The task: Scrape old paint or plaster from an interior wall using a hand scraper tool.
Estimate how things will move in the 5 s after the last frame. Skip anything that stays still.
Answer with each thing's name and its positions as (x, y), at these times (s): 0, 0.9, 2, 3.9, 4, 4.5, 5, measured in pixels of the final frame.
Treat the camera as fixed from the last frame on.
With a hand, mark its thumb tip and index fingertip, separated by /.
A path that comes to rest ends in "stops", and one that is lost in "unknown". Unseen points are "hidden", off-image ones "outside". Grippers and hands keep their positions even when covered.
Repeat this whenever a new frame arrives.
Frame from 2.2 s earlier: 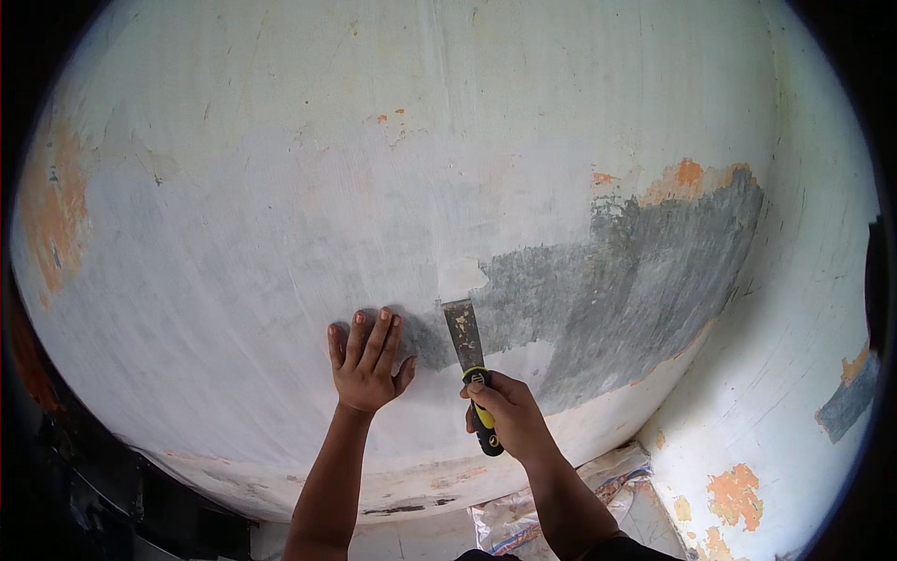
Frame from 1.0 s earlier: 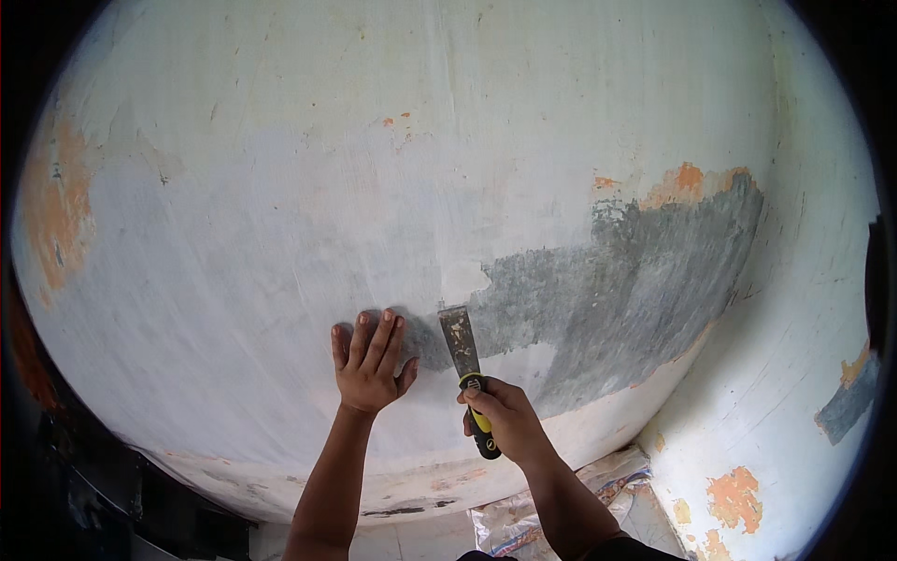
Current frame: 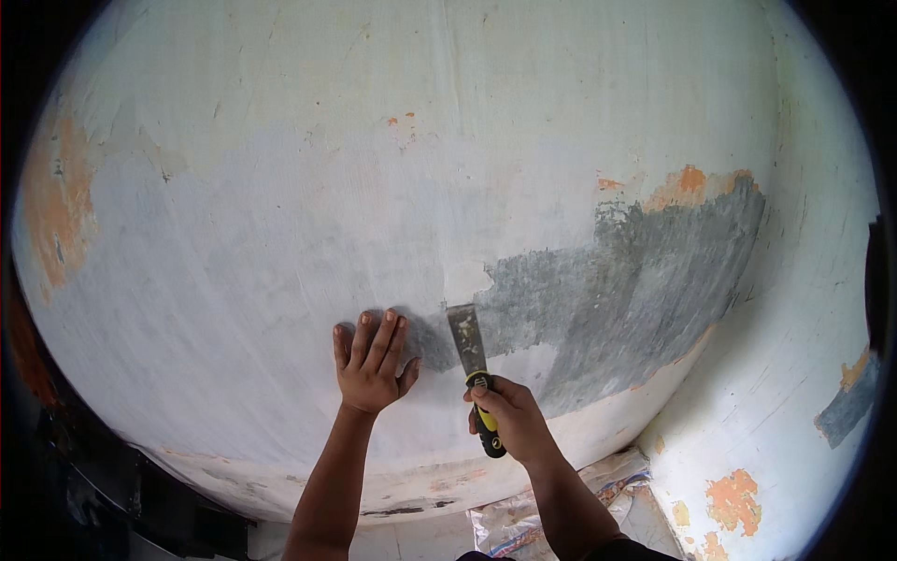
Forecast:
right hand: (473, 389)/(466, 401) (478, 388)/(473, 397) (499, 389)/(507, 359) stops

